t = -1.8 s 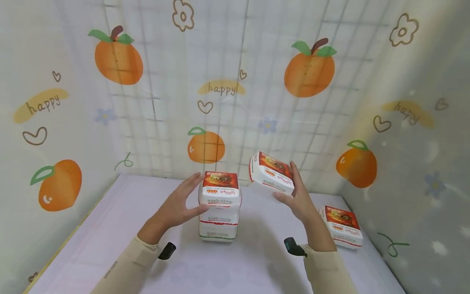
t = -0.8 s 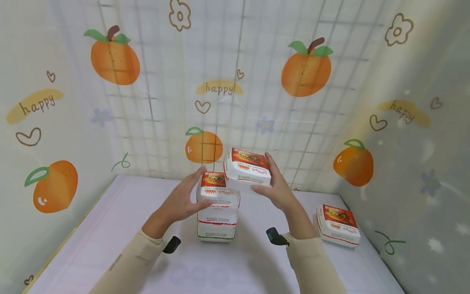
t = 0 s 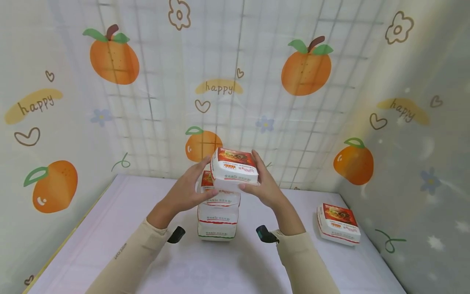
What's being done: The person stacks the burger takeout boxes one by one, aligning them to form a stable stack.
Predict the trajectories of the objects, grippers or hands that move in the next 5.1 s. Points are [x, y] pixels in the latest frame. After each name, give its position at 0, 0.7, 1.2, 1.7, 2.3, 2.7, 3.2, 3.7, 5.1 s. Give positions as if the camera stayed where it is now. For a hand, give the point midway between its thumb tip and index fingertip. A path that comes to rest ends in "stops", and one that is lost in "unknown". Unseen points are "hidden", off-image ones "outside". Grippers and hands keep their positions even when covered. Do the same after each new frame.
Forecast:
white burger box with red printed lid: [234, 170] [229, 169] [224, 167] [224, 166] [224, 167] [222, 168] [222, 169] stops
right hand: [259, 165] [254, 167] [251, 169] [252, 168] [252, 168] [251, 169] [252, 171] stops

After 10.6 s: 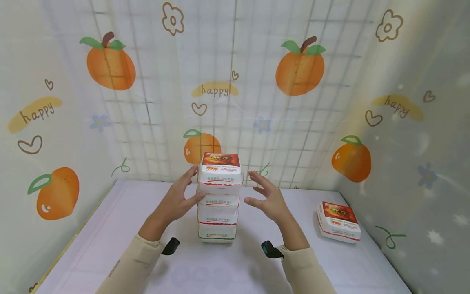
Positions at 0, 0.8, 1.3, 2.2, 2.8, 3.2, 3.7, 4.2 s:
white burger box with red printed lid: [339, 221] [339, 221] [339, 221] [339, 221] [331, 220] [324, 218] [317, 217] [317, 218]
right hand: [261, 183] [290, 189] [307, 196] [345, 198] [351, 207] [346, 210] [340, 213] [333, 214]

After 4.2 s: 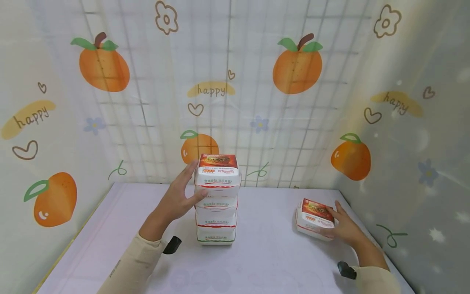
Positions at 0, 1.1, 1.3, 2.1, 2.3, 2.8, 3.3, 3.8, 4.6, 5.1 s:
white burger box with red printed lid: [316, 219] [310, 219] [310, 218] [310, 214] [311, 213] [311, 205] [305, 196] [301, 189] [289, 177] [283, 173]
right hand: [333, 213] [327, 218] [327, 217] [328, 212] [328, 210] [332, 203] [325, 195] [322, 188] [310, 176] [304, 173]

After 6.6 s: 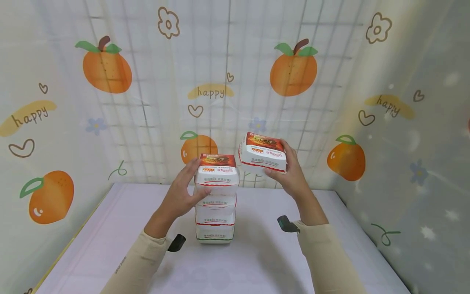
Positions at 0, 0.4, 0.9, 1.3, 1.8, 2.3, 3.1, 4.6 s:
white burger box with red printed lid: [263, 154] [255, 149] [244, 148] [236, 148] [230, 148] [227, 149] [220, 149] [219, 152]
left hand: [222, 173] [219, 171] [219, 167] [220, 166] [224, 167] [225, 166] [218, 160] [217, 164]
right hand: [286, 153] [277, 147] [268, 147] [260, 145] [256, 147] [254, 145] [249, 151] [248, 153]

